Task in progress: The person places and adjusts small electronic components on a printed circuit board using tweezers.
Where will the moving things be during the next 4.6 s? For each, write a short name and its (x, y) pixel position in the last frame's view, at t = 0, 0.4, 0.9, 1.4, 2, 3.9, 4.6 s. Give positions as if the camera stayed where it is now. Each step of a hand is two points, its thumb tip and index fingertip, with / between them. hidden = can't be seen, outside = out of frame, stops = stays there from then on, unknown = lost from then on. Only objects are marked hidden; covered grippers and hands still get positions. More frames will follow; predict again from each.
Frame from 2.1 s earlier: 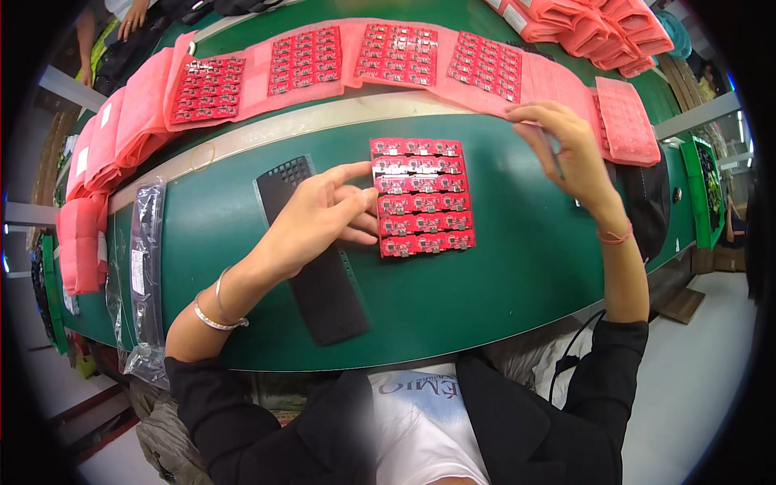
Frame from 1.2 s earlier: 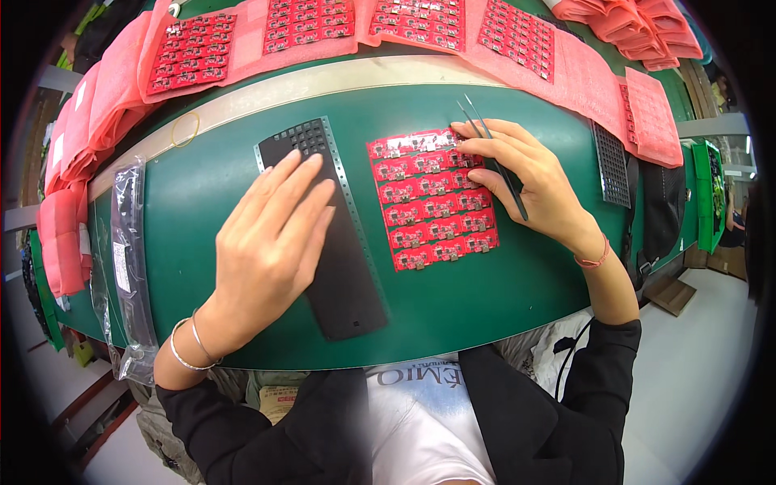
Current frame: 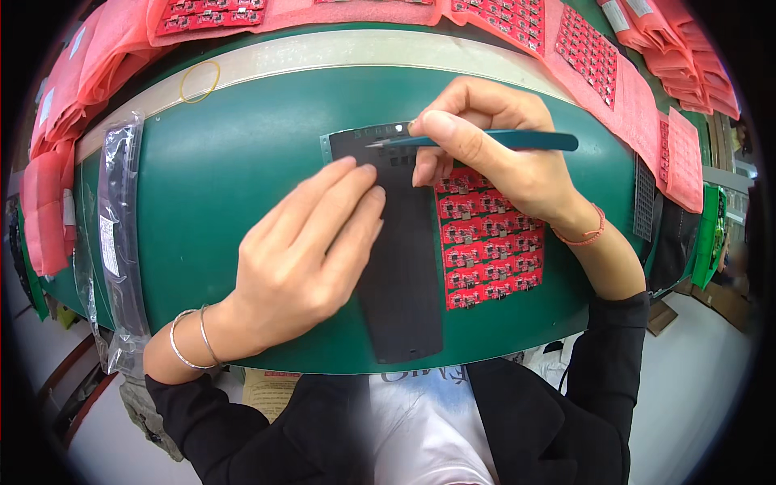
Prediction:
blue tweezers: (479, 141) (441, 118) (442, 124) (439, 124) (430, 119) (546, 192) (559, 188)
right hand: (419, 123)/(422, 145) (386, 97)/(395, 128) (392, 101)/(392, 129) (382, 101)/(389, 129) (380, 101)/(387, 127) (525, 168)/(526, 189) (531, 163)/(530, 183)

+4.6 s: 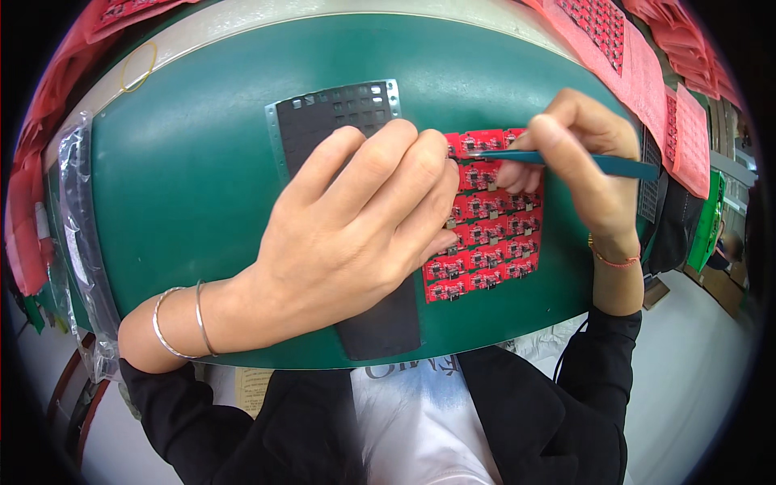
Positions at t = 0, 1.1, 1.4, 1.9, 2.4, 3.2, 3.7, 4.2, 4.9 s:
blue tweezers: (565, 160) (398, 65) (394, 67) (517, 70) (580, 151) (578, 154) (579, 155) (609, 131) (442, 72)
left hand: (425, 235)/(441, 170) (359, 211)/(350, 160) (357, 212)/(349, 163) (365, 210)/(372, 159) (441, 211)/(458, 167) (438, 206)/(457, 165) (440, 207)/(463, 160) (450, 237)/(474, 160) (363, 202)/(371, 158)
right hand: (530, 126)/(528, 152) (326, 36)/(342, 78) (315, 48)/(338, 82) (491, 13)/(477, 61) (563, 121)/(556, 144) (561, 124)/(554, 146) (558, 126)/(554, 146) (608, 80)/(574, 114) (376, 35)/(391, 76)

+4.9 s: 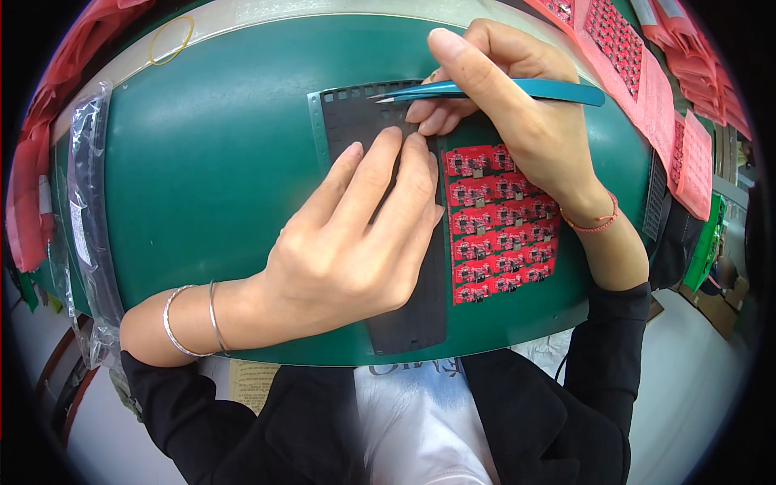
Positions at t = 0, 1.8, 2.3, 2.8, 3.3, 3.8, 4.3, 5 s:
blue tweezers: (495, 89) hidden (618, 179) (640, 169) (484, 87) (475, 93) (479, 84) (577, 213)
left hand: (399, 203)/(414, 160) (501, 218)/(531, 178) (502, 217)/(532, 176) (510, 231)/(549, 178) (395, 198)/(397, 164) (383, 195)/(398, 161) (390, 204)/(390, 174) (421, 243)/(458, 220)

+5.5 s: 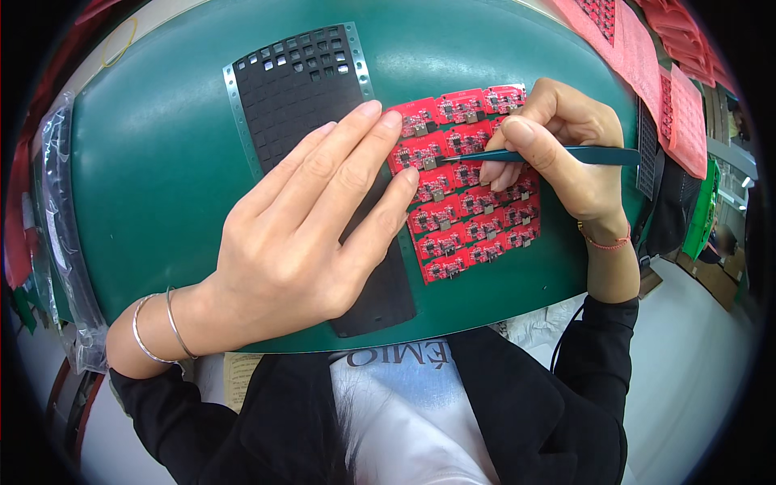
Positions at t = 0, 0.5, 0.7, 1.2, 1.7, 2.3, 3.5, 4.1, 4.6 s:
blue tweezers: (543, 155) (543, 154) (545, 149) (374, 11) (373, 14) outside (576, 147) stops
left hand: (366, 207)/(399, 171) (366, 204)/(424, 167) (372, 203)/(426, 165) (314, 174)/(328, 122) (316, 174)/(323, 122) (326, 177)/(340, 126) (428, 199)/(448, 157) stops
right hand: (503, 125)/(517, 143) (497, 126)/(512, 145) (505, 117)/(515, 140) outside/(310, 29) outside/(322, 31) outside (554, 114)/(557, 138) (551, 115)/(557, 140) (548, 118)/(551, 139)

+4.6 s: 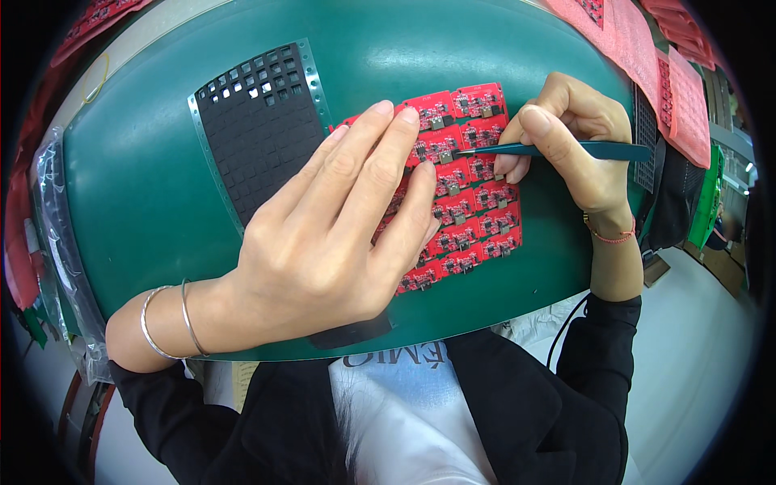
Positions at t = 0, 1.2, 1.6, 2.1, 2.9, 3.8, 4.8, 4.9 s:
blue tweezers: (558, 149) (588, 115) (589, 113) (577, 187) (246, 45) (259, 50) (592, 141) (593, 150)
right hand: (523, 118)/(532, 139) (557, 66)/(538, 104) (565, 72)/(548, 109) (565, 165)/(528, 183) (153, 52)/(227, 88) (175, 58)/(228, 81) (596, 98)/(571, 129) (595, 106)/(572, 137)

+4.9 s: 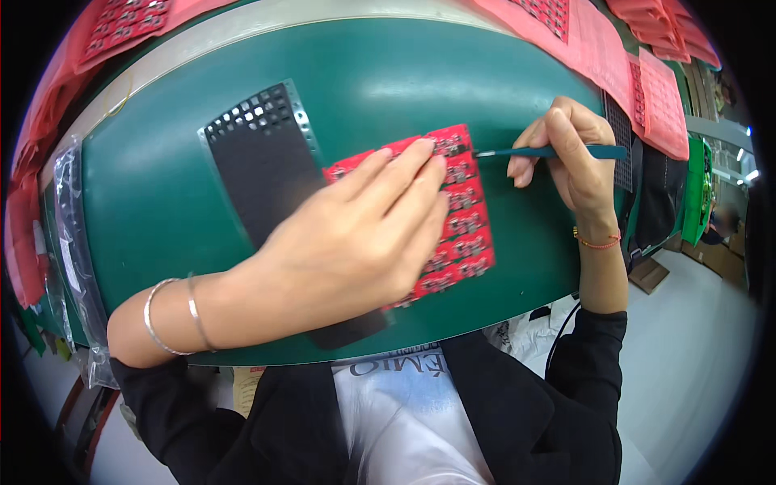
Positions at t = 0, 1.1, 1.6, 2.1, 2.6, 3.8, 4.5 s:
blue tweezers: (554, 152) (546, 173) (549, 167) (335, 63) (321, 74) (499, 217) (490, 220)
left hand: (415, 242)/(432, 192) (418, 246)/(441, 191) (427, 246)/(459, 188) (321, 188)/(300, 169) (312, 197)/(305, 167) (354, 261)/(357, 232) (350, 256)/(355, 232)
right hand: (550, 112)/(535, 143) (525, 143)/(524, 171) (537, 130)/(529, 163) (253, 57)/(297, 92) (258, 74)/(291, 91) (470, 193)/(483, 206) (451, 201)/(468, 213)

